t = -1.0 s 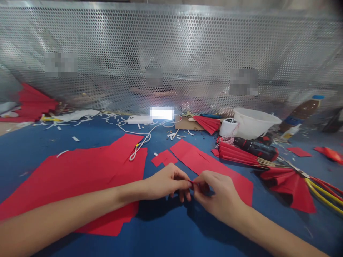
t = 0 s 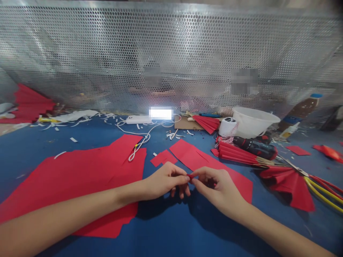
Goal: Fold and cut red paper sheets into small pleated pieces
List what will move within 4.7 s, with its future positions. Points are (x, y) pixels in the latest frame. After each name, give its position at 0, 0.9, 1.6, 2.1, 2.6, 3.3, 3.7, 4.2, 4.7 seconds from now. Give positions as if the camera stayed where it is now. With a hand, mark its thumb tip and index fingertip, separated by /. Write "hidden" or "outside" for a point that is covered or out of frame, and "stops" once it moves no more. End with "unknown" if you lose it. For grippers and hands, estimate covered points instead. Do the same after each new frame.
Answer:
tiny folded red paper piece: (191, 176) (191, 181) (193, 181) (194, 183) (191, 183) (189, 180) (192, 179) (193, 176) (189, 180)
left hand: (193, 179)/(191, 191) (192, 180)/(189, 186) (191, 183)/(194, 181) (192, 191)/(193, 182) (193, 187)/(193, 184) (189, 185)/(194, 180) (189, 185)/(195, 178) (187, 181)/(193, 181) (190, 176)/(187, 180)
right hand: (193, 180)/(190, 182) (191, 180)/(193, 189) (197, 185)/(195, 188) (198, 187)/(195, 190) (196, 186)/(191, 185) (192, 183)/(191, 193) (193, 181)/(191, 190) (192, 177)/(193, 189) (189, 183)/(190, 191)

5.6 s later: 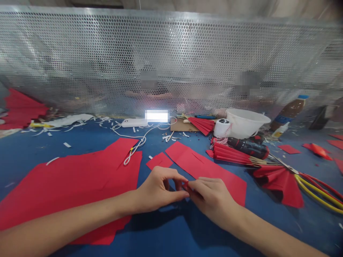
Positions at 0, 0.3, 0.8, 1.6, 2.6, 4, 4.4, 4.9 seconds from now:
left hand: (189, 194)/(188, 186) (188, 190)/(188, 183) (187, 188)/(187, 182) (184, 187)/(187, 185) (185, 188)/(189, 183) (185, 189)/(184, 190) (187, 185)/(185, 189) (184, 189)/(186, 189)
right hand: (190, 187)/(191, 195) (190, 187)/(189, 192) (187, 191)/(184, 191) (188, 188)/(185, 192) (189, 186)/(187, 191) (190, 189)/(186, 188) stops

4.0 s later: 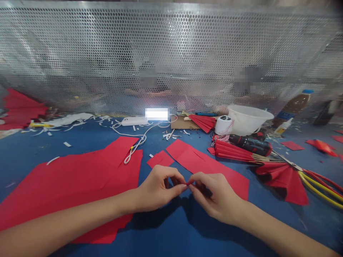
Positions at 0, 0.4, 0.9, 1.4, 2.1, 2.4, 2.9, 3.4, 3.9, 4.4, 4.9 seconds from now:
tiny folded red paper piece: (188, 184) (188, 181) (186, 184) (188, 183) (156, 148) stops
small red paper square: (153, 161) (153, 161) (153, 161) (153, 161) (153, 161) (153, 161) (157, 160) (189, 178) (188, 185) (188, 183) (188, 187)
left hand: (187, 187)/(185, 188) (188, 183)/(186, 187) (186, 187)/(187, 187) (188, 187)/(186, 187) (157, 146)/(155, 148) (155, 153)/(155, 149) (162, 158)/(161, 156) (189, 173)/(184, 174) (190, 179)/(186, 180) (189, 181)/(187, 180) (189, 184)/(186, 183)
right hand: (191, 188)/(188, 186) (190, 187)/(189, 188) (190, 189)/(188, 186) (190, 183)/(187, 188) (190, 193)/(188, 200) (190, 194)/(187, 201) (190, 194)/(186, 199) (189, 178)/(191, 183) (189, 180)/(189, 181) stops

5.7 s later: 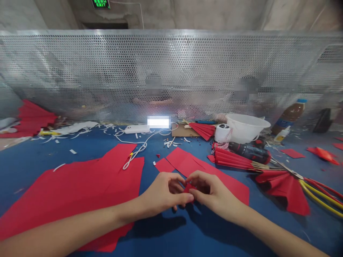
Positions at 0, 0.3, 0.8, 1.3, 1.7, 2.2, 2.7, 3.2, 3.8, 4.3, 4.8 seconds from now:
small red paper square: (189, 190) (188, 194) (188, 188) (189, 187) (193, 189) (189, 192) (189, 192) (189, 192) (189, 193) (188, 205) (187, 189)
left hand: (192, 194)/(189, 191) (184, 183)/(186, 184) (187, 184)/(189, 186) (187, 186)/(190, 184) (189, 186)/(188, 193) (190, 192)/(187, 194) (189, 189)/(188, 198) (189, 189)/(186, 198) (189, 192)/(186, 200) (190, 205)/(185, 212) (188, 186)/(184, 195)
right hand: (190, 190)/(186, 185) (191, 192)/(186, 178) (189, 190)/(188, 187) (193, 185)/(195, 185) (197, 191)/(192, 187) (190, 189)/(193, 201) (190, 188)/(193, 201) (190, 186)/(197, 201) (191, 187)/(198, 202) (189, 200)/(192, 211) (189, 186)/(192, 196)

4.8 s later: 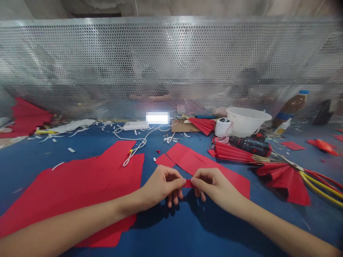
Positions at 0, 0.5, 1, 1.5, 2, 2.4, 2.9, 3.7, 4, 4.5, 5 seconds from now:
tiny folded red paper piece: (158, 151) (158, 151) (158, 151) (158, 151) (158, 151) (158, 151) (158, 151) (158, 150) (158, 151) (175, 163) (178, 169)
small red paper square: (188, 183) (187, 186) (190, 188) (188, 193) (189, 204) (190, 197) (189, 189) (187, 190) (187, 192) stops
left hand: (189, 181)/(185, 189) (187, 183)/(184, 190) (191, 186)/(188, 196) (189, 189)/(187, 200) (188, 204)/(186, 207) (191, 190)/(187, 198) (190, 182)/(189, 191) (160, 148)/(160, 151) (160, 150)/(159, 153) (177, 157)/(176, 157) (182, 169)/(180, 166)
right hand: (190, 181)/(193, 191) (189, 184)/(191, 192) (190, 183)/(195, 198) (189, 189)/(196, 199) (195, 206)/(202, 213) (192, 193)/(204, 203) (191, 185)/(196, 195) (194, 186)/(198, 195) (194, 188)/(198, 198) (193, 189)/(197, 199) (193, 190)/(196, 200)

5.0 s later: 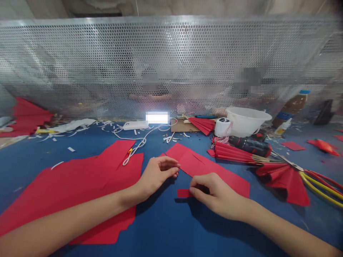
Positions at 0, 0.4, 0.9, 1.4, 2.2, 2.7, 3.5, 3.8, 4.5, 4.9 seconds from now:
tiny folded red paper piece: (177, 168) (179, 172) (184, 180) (186, 180) (186, 185) (173, 163) stops
small red paper square: (184, 193) (184, 193) (183, 188) (188, 189) (188, 189) (183, 188) (191, 181) (189, 183) (185, 190) (184, 192)
left hand: (181, 169)/(179, 166) (179, 175)/(180, 168) (185, 181)/(183, 168) (186, 185)/(188, 175) (187, 186)/(187, 187) (171, 164)/(174, 161) (187, 185)/(187, 191) (186, 190)/(186, 198) stops
right hand: (192, 190)/(195, 200) (191, 190)/(194, 200) (187, 186)/(186, 184) (188, 183)/(191, 192) (189, 188)/(192, 194) (189, 190)/(184, 190) (189, 183)/(193, 193) (188, 185)/(189, 192) (185, 183)/(186, 190) (185, 183)/(185, 191)

